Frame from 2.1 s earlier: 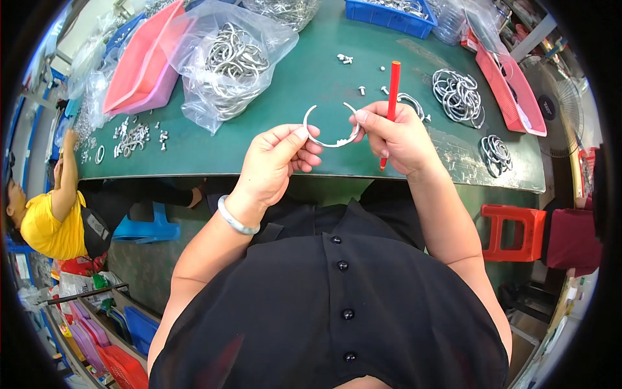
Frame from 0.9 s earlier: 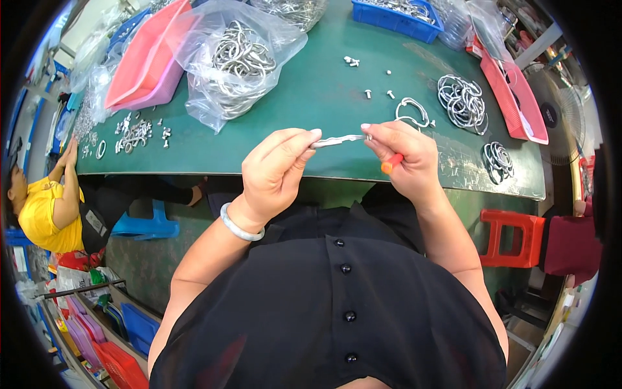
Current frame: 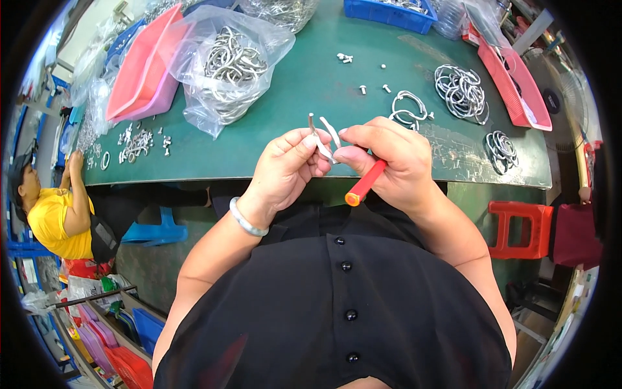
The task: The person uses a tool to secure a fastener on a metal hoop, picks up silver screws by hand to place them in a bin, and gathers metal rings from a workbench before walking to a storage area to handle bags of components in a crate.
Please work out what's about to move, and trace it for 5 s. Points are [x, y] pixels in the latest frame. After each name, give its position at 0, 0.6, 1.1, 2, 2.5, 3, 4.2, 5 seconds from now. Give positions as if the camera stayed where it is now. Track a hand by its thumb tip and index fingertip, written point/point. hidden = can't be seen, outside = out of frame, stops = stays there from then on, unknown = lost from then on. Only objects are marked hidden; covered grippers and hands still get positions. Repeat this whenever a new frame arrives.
red pen-like tool: [366, 182] [399, 82] [403, 81] [404, 92] [370, 165] [340, 190] [401, 108] [378, 152]
open silver metal hoop: [326, 146] [205, 49] hidden hidden hidden hidden hidden hidden
open silver metal hoop: [408, 103] [408, 103] [416, 104] [352, 125] [339, 115] [347, 109] [338, 136] [328, 130]
left hand: [309, 135]/[324, 137] [198, 45]/[196, 42] [259, 93]/[259, 82] [325, 115]/[342, 124] [321, 121]/[314, 103] [320, 122]/[329, 119] [304, 112]/[317, 119] [307, 119]/[323, 116]
right hand: [340, 154]/[349, 137] [412, 93]/[404, 86] [413, 92]/[413, 89] [377, 101]/[369, 98] [365, 127]/[363, 117] [354, 139]/[347, 122] [368, 120]/[361, 121] [353, 144]/[355, 134]

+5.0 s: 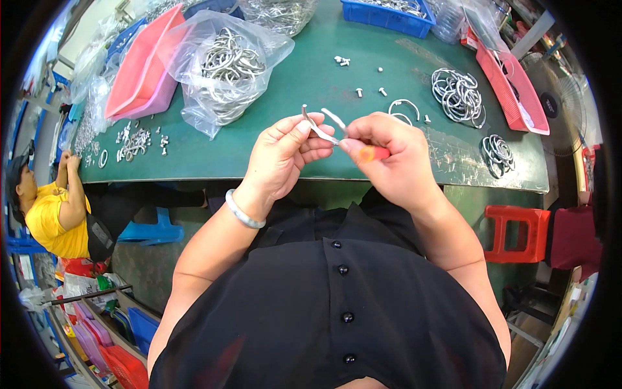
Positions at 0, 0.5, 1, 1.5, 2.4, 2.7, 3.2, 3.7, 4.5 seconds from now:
red pen-like tool: [374, 154] [372, 153] [399, 123] [399, 123] [414, 83] [413, 112] [372, 200] [420, 115] [400, 118]
open silver metal hoop: [325, 130] [322, 131] [339, 129] [349, 136] [235, 54] hidden hidden hidden hidden
open silver metal hoop: hidden hidden hidden hidden [404, 101] [390, 82] [347, 137] [344, 133] [336, 137]
left hand: [305, 120]/[321, 118] [300, 120]/[315, 116] [311, 132]/[317, 120] [325, 145]/[331, 131] [242, 57]/[241, 45] [314, 108]/[322, 107] [318, 116]/[329, 122] [318, 121]/[325, 121] [308, 117]/[317, 124]
right hand: [350, 145]/[352, 135] [351, 147]/[350, 135] [359, 137]/[359, 130] [359, 139]/[357, 129] [420, 94]/[425, 95] [415, 92]/[416, 87] [383, 155]/[380, 146] [377, 125]/[372, 118] [367, 122]/[362, 125]

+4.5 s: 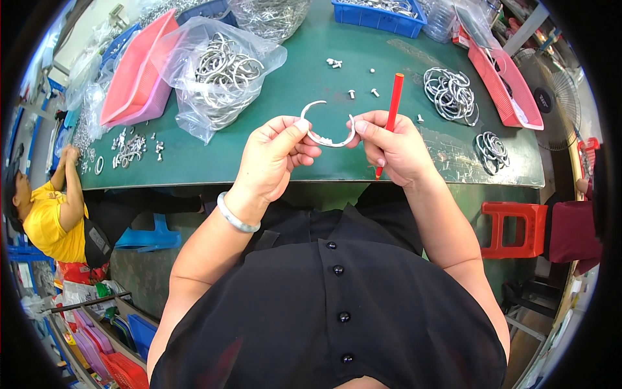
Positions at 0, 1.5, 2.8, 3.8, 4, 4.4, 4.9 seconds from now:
red pen-like tool: [392, 119] [367, 174] [420, 120] [358, 132] [343, 149] [395, 112] [391, 114]
open silver metal hoop: [328, 139] [315, 135] [205, 30] hidden hidden hidden hidden
open silver metal hoop: [389, 126] [389, 126] [389, 126] [369, 145] [357, 155] [336, 141] [334, 143]
left hand: [300, 120]/[309, 127] [305, 127]/[318, 126] [199, 58]/[198, 51] [333, 131]/[339, 128] [334, 136]/[340, 139] [308, 128]/[317, 129] [305, 128]/[315, 134]
right hand: [359, 123]/[353, 127] [334, 159]/[343, 146] [413, 119]/[412, 112] [377, 121]/[375, 114] [365, 127]/[361, 119] [368, 127]/[364, 134] [364, 123]/[359, 132]

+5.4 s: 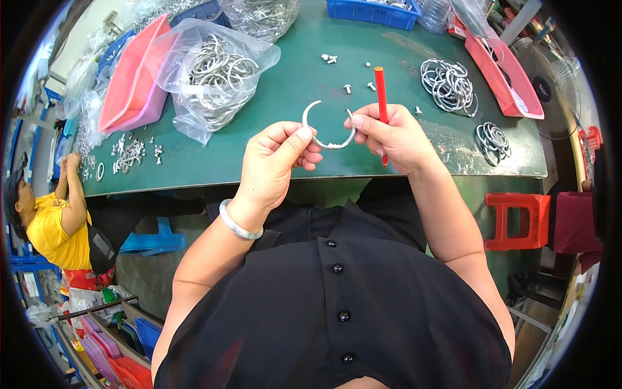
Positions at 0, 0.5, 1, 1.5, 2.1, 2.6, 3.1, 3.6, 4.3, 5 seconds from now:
red pen-like tool: [383, 109] [381, 114] [381, 112] [365, 180] [337, 228] [321, 232] [353, 183] [404, 154] [512, 120] [492, 28]
open silver metal hoop: [329, 141] [323, 139] [321, 139] [314, 137] [300, 147] [299, 147] [318, 138] [196, 26] hidden hidden
left hand: [303, 128]/[312, 133] [294, 127]/[304, 132] [290, 127]/[302, 133] [292, 134]/[300, 124] [298, 136]/[310, 129] [302, 139]/[316, 137] [293, 139]/[296, 125] [189, 49]/[185, 40] [256, 111]/[260, 96] [273, 151]/[271, 133]
right hand: [355, 118]/[349, 126] [353, 126]/[344, 127] [351, 130]/[343, 125] [353, 149]/[342, 136] [339, 168]/[328, 155] [329, 176]/[321, 159] [352, 147]/[356, 139] [410, 148]/[411, 133] [513, 132]/[515, 124] [501, 38]/[496, 33]

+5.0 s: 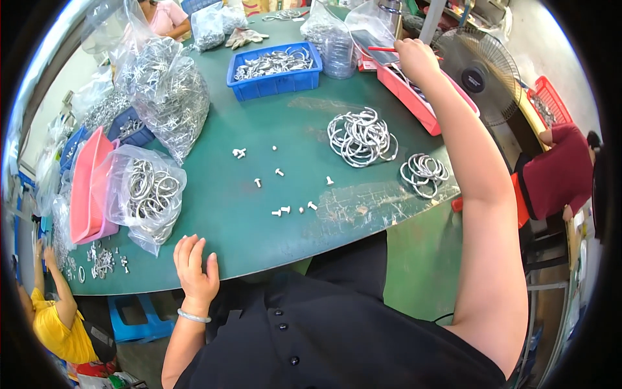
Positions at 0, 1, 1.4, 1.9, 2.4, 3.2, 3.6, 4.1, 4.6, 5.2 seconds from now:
red pen-like tool: [389, 50] [332, 65] stops
handful of small silver screws: [282, 211] [282, 211] [282, 211] [282, 211] [266, 210] [242, 207] [234, 213] [228, 214] [223, 208] [225, 204]
right hand: [402, 55]/[397, 52] [343, 58]/[341, 58] [328, 157]/[327, 150] [322, 200]/[311, 193] [312, 188]/[309, 182] [252, 183]/[254, 176] [245, 153]/[241, 146] [244, 151]/[238, 147] [243, 154]/[238, 150] [236, 162]/[229, 157]

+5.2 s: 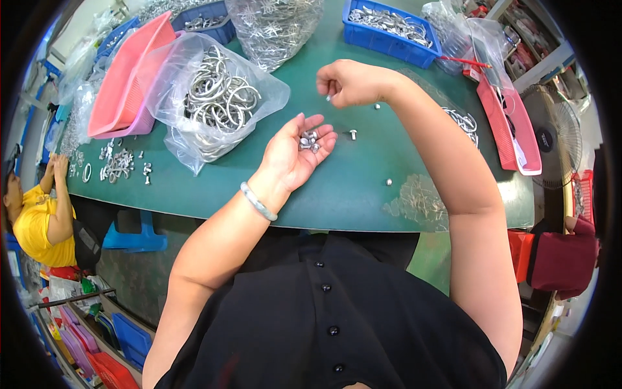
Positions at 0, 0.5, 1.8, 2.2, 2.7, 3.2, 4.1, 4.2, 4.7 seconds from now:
handful of small silver screws: [309, 141] [316, 160] [298, 198] [219, 224] [185, 253] [162, 245] [131, 232] [131, 231] [126, 235]
small silver screw: [353, 133] [353, 133] [365, 129] [368, 127] [217, 165] hidden hidden hidden hidden
left hand: [303, 116]/[321, 121] [319, 137]/[329, 139] [296, 182]/[303, 173] [210, 209]/[219, 201] [171, 241]/[179, 230] [149, 233]/[154, 222] [124, 225]/[130, 213] [124, 224]/[129, 216] [119, 222]/[124, 222]
right hand: [339, 103]/[330, 93] [379, 107]/[377, 102] [366, 126]/[367, 123] [369, 124]/[370, 122] [213, 165]/[213, 161] [153, 229]/[152, 230] [126, 223]/[127, 220] [123, 221]/[123, 218] [114, 221]/[116, 220]

